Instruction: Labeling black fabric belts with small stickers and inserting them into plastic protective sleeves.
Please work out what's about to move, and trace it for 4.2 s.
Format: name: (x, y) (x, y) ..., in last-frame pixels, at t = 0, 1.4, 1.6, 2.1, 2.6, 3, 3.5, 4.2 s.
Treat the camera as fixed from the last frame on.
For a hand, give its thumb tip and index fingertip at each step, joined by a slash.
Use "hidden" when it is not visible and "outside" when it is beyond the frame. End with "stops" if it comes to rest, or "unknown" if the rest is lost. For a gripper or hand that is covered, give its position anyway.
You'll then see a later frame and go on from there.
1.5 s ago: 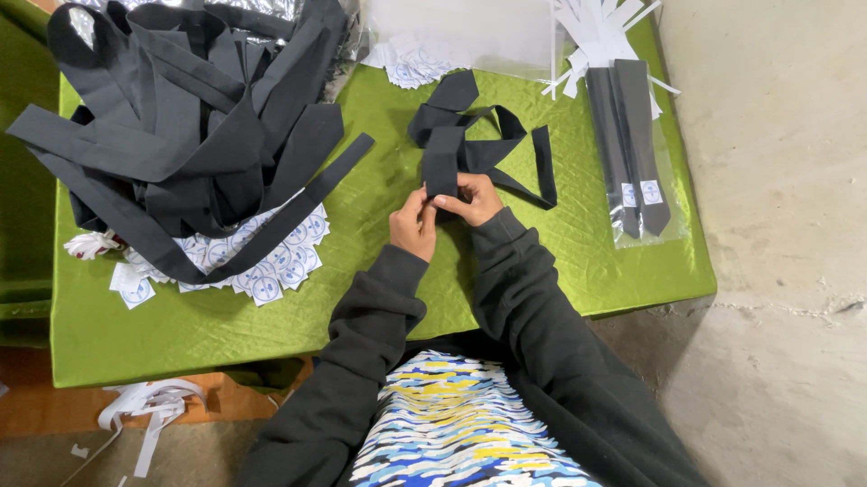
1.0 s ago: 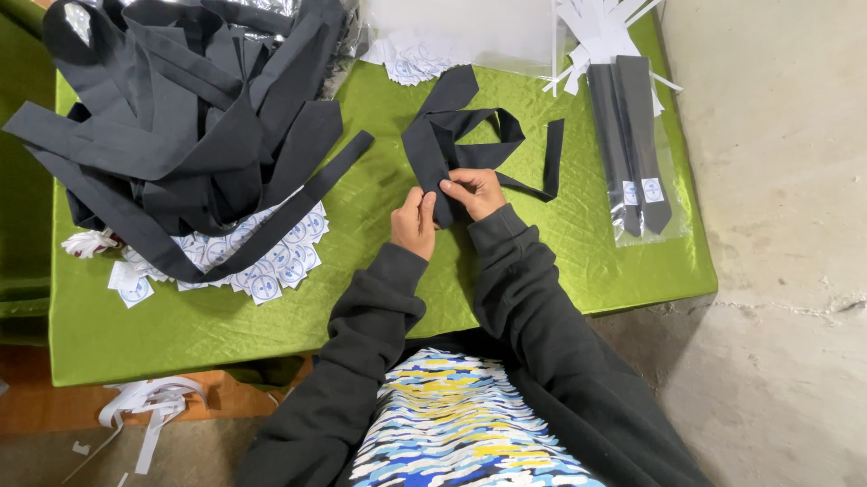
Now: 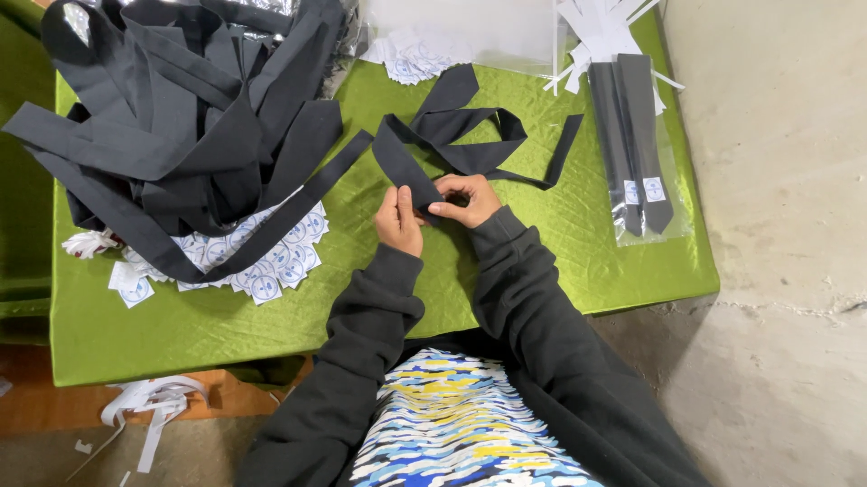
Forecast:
black fabric tie-shaped belt: (404, 160) (405, 150) (398, 157) (390, 141) (391, 133) (371, 138) (353, 139) (354, 140)
left hand: (397, 194)/(409, 208) (456, 202)/(436, 178) (428, 194)/(433, 186) (416, 193)/(421, 198) (412, 192)/(421, 195) (410, 196)/(413, 195) (391, 187)/(410, 194) (392, 188)/(423, 200)
right hand: (424, 209)/(429, 201) (448, 178)/(441, 189) (440, 184)/(433, 191) (431, 192)/(440, 189) (425, 198)/(442, 190) (426, 199)/(441, 194) (430, 189)/(439, 199) (431, 190)/(438, 195)

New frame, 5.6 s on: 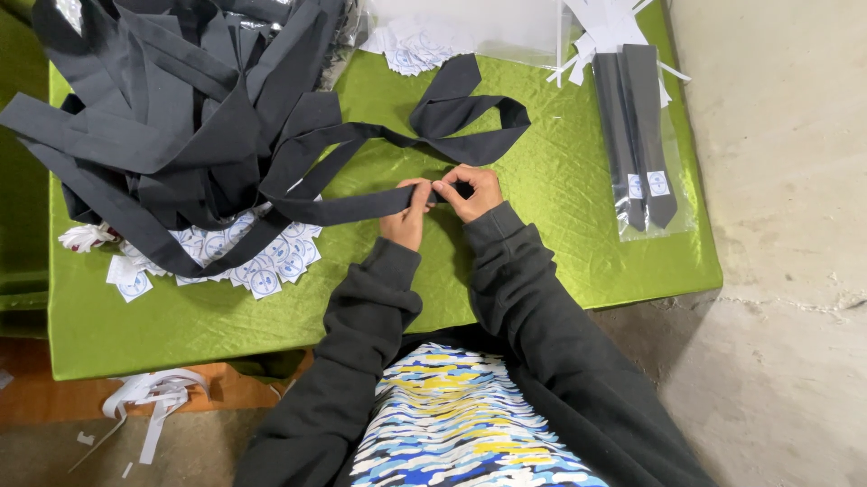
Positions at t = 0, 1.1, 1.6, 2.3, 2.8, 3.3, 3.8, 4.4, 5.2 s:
left hand: (427, 184)/(431, 185) (434, 188)/(435, 189) (416, 184)/(419, 173) (402, 184)/(426, 195) (413, 186)/(428, 192) stops
right hand: (433, 180)/(440, 189) (435, 176)/(442, 190) (437, 182)/(444, 155) (447, 183)/(442, 155) (445, 169)/(439, 174) (452, 164)/(450, 194) (440, 173)/(444, 186) (434, 181)/(439, 193) (446, 171)/(448, 191)

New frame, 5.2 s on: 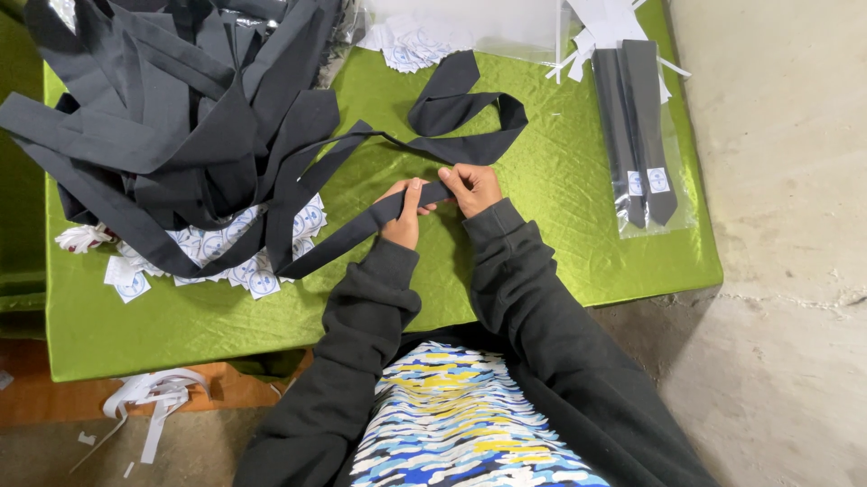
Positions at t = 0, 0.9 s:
right hand: (444, 169)/(447, 189) (424, 189)/(432, 190)

